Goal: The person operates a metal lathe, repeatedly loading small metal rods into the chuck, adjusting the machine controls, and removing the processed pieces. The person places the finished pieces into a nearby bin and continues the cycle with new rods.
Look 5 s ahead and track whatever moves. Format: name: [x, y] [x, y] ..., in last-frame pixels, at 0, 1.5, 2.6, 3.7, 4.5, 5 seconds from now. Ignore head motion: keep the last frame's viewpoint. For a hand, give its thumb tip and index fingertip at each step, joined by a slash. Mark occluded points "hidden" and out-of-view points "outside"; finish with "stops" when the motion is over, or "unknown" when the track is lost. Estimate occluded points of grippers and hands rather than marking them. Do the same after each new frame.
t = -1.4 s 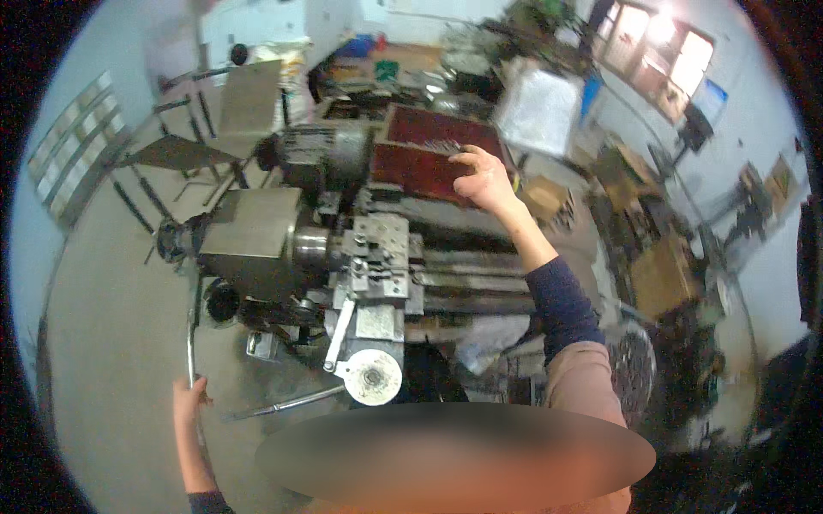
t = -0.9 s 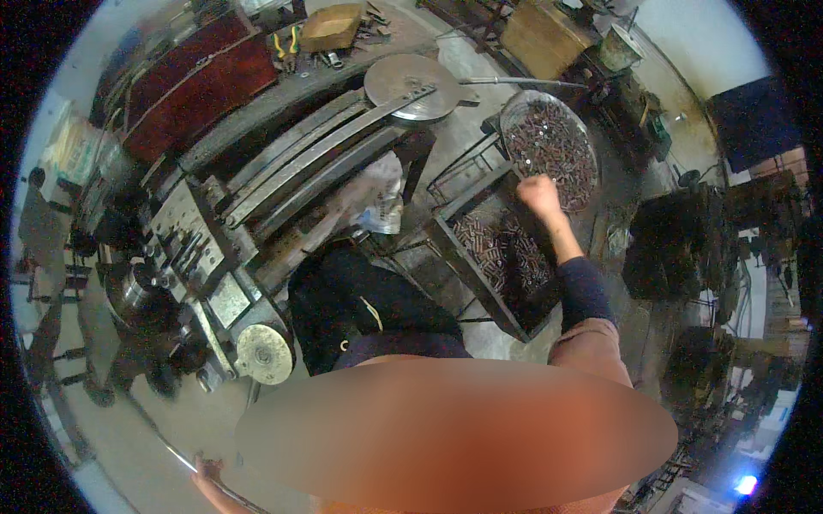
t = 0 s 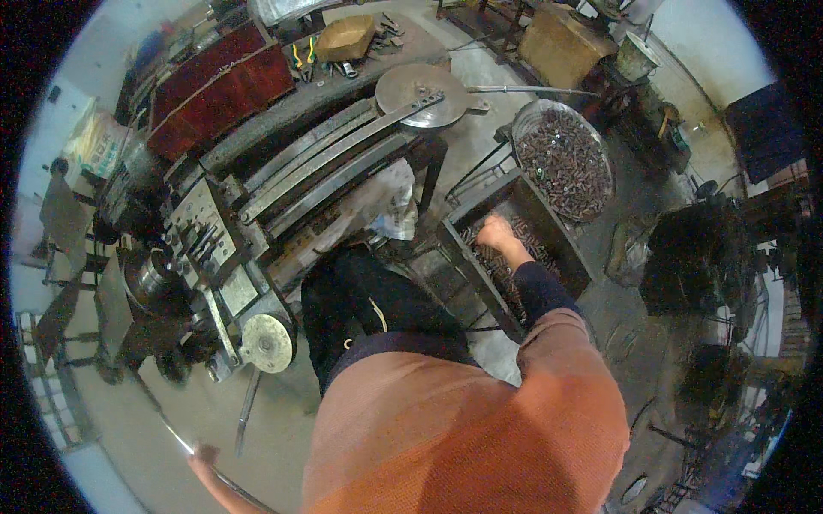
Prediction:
long curved steel lever: [174, 434] [199, 462] [199, 462] [199, 462] [203, 447] [178, 460]
small hollow metal rod: hidden [257, 298] [234, 310] [171, 318] [181, 259] [182, 251]
left hand: [194, 438]/[200, 441] [248, 299]/[280, 311] [223, 313]/[251, 314] [163, 324]/[174, 323] [243, 472]/[236, 476] [199, 492]/[198, 494]
right hand: [479, 236]/[487, 229] [298, 346]/[267, 300] [273, 343]/[238, 321] [183, 313]/[175, 313] [180, 252]/[177, 247] [180, 250]/[180, 244]

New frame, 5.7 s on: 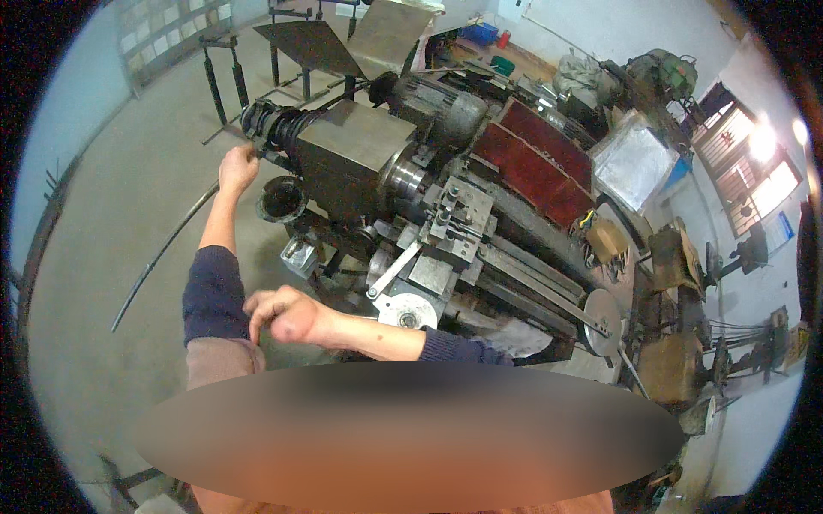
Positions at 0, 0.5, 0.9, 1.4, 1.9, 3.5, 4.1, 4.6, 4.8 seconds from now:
straight steel lever with pale disc: [315, 317] [315, 317] [315, 317] [315, 317] [314, 317] [342, 279] [349, 278] [340, 271] [331, 272]
steel lever with large gray disc: [634, 373] [634, 373] [634, 373] [634, 379] [608, 403] [605, 398] [610, 390] [623, 387] [620, 394]
left hand: [250, 155]/[249, 150] [276, 245]/[272, 241] [284, 248]/[290, 241] [252, 290]/[248, 293] [235, 292]/[232, 301] [289, 232]/[290, 236] [290, 228]/[292, 231] [278, 226]/[282, 232] [278, 246]/[269, 245]
right hand: [271, 351]/[257, 349] [479, 350]/[429, 341] [577, 363]/[568, 352] [625, 373]/[631, 365] [603, 397]/[611, 396] [604, 394]/[607, 397] [607, 386]/[613, 391] [612, 378]/[624, 373] [603, 386]/[619, 381]

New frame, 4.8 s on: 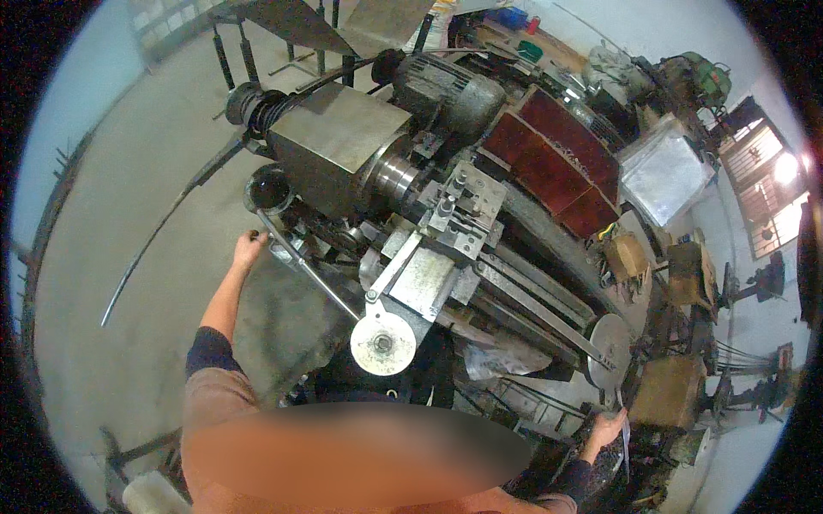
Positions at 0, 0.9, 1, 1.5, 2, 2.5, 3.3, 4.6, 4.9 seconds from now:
long curved steel lever: [161, 225] [161, 225] [161, 225] [161, 225] [161, 225] [160, 215] [210, 218] stops
small hollow metal rod: hidden hidden hidden hidden hidden hidden [389, 269] [446, 288] [538, 218]
left hand: [266, 233]/[258, 231] [283, 253]/[279, 247] [269, 260]/[268, 252] [561, 432]/[589, 397] [475, 498]/[492, 485] [150, 214]/[146, 214] [337, 271]/[331, 273] [427, 281]/[444, 311] [377, 275]/[382, 283]
right hand: [607, 413]/[624, 408] [621, 330]/[623, 311] [609, 246]/[610, 231] [594, 109]/[601, 109] [572, 129]/[565, 122] [423, 192]/[431, 183] [410, 309]/[404, 283] [469, 343]/[444, 301] [543, 239]/[540, 215]

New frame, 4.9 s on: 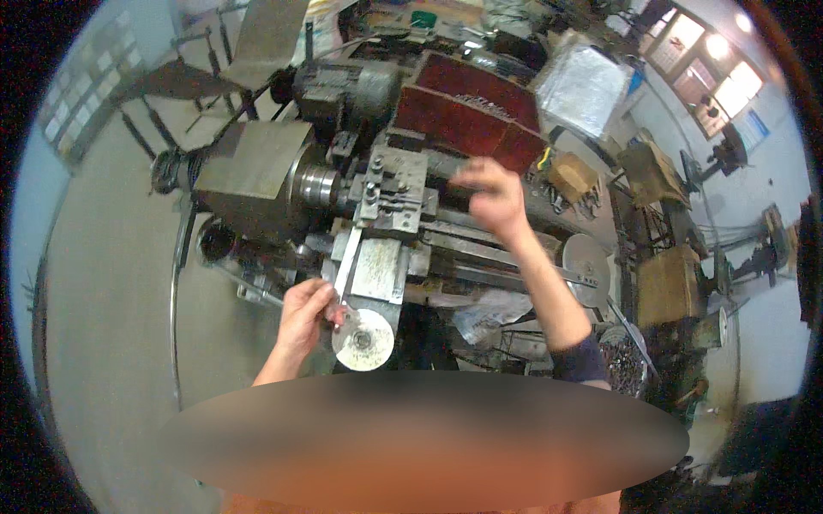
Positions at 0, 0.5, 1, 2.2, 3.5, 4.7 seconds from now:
long curved steel lever: [176, 276] [176, 276] [176, 276] [176, 276] [176, 276] [127, 295]
small hollow metal rod: hidden hidden hidden [502, 334] [349, 198] [345, 190]
left hand: [330, 286]/[338, 291] [306, 276]/[305, 266] [297, 279]/[301, 270] [458, 326]/[455, 328] [161, 359]/[159, 350] [145, 301]/[140, 295]
right hand: [466, 199]/[456, 177] [570, 301]/[571, 284] [527, 397]/[530, 395] [518, 397]/[497, 343] [360, 200]/[356, 189] [361, 197]/[356, 183]

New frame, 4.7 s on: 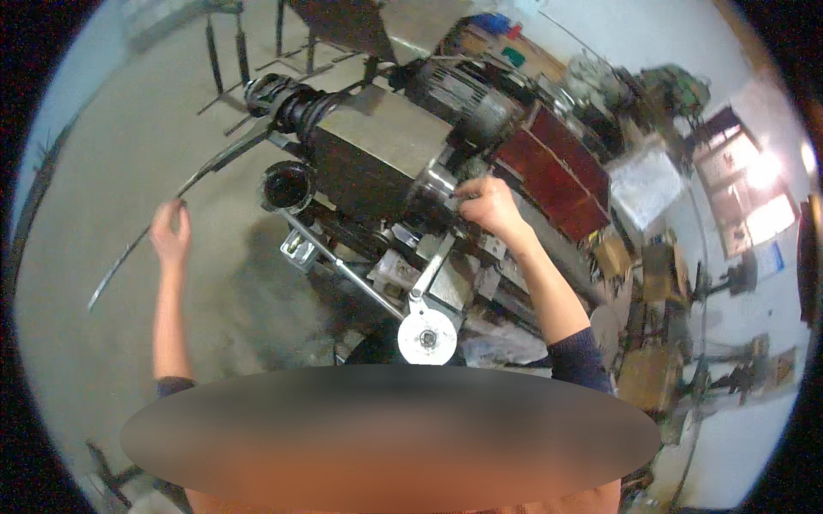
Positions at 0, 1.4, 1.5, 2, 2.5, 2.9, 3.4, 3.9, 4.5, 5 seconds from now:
long curved steel lever: [174, 199] [177, 215] stops
straight steel lever with pale disc: [347, 272] [346, 282] [345, 281] [336, 275] [317, 329] [320, 326] [319, 324] [326, 323] stops
steel lever with large gray disc: hidden [592, 424] [591, 425] [610, 409] [595, 426] [588, 426] [600, 410] [622, 398] stops
lathe tool carriage: hidden [482, 214] [483, 214] [480, 214] [476, 229] [472, 229] [465, 226] [463, 228] [482, 231] [482, 231]
left hand: [183, 214]/[179, 206] [299, 216]/[299, 216] [298, 216]/[298, 216] [278, 210]/[276, 207] [227, 298]/[221, 296] [227, 293]/[221, 288] [228, 294]/[225, 291] [252, 253]/[247, 243] [298, 239]/[291, 241] [304, 238]/[298, 241]
right hand: [468, 210]/[465, 196] [590, 413]/[594, 416] [587, 415]/[590, 418] [605, 402]/[608, 405] [592, 417]/[595, 422] [585, 416]/[588, 424] [596, 396]/[606, 396] [611, 383]/[626, 377] [587, 399]/[590, 394] [593, 314]/[596, 300]

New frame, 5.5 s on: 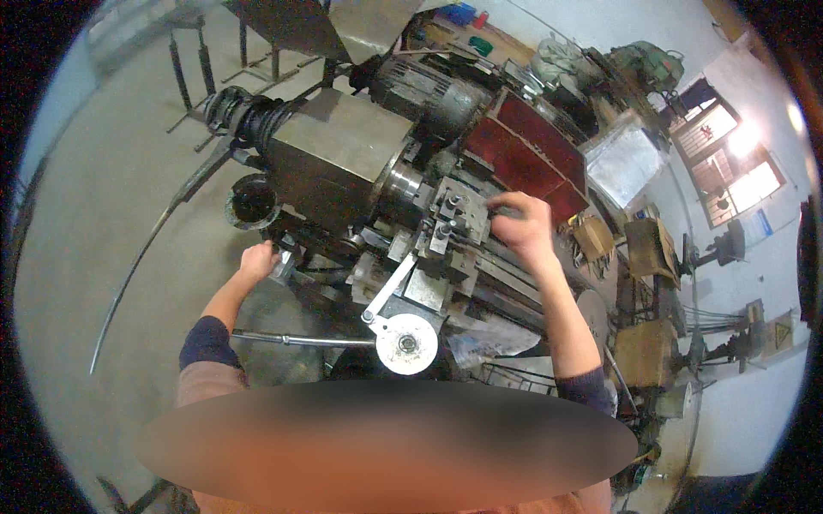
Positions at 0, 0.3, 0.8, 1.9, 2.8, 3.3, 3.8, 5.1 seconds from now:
long curved steel lever: [147, 242] [149, 246] [203, 256] [174, 235] [207, 295] [207, 295] [207, 295] [191, 289]
small hollow metal rod: hidden hidden hidden hidden [544, 371] [493, 336] [448, 308] [416, 198]
left hand: [277, 254]/[267, 249] [178, 222]/[174, 213] [203, 306]/[186, 318] [175, 249]/[174, 253] [383, 288]/[382, 272] [482, 326]/[481, 345] [448, 303]/[440, 310] [191, 350]/[180, 345]
right hand: [496, 224]/[491, 206] [423, 199]/[425, 195] [420, 192]/[425, 188] [512, 432]/[512, 431] [540, 412]/[533, 376] [494, 388]/[484, 343] [457, 345]/[449, 317] [423, 199]/[425, 192]

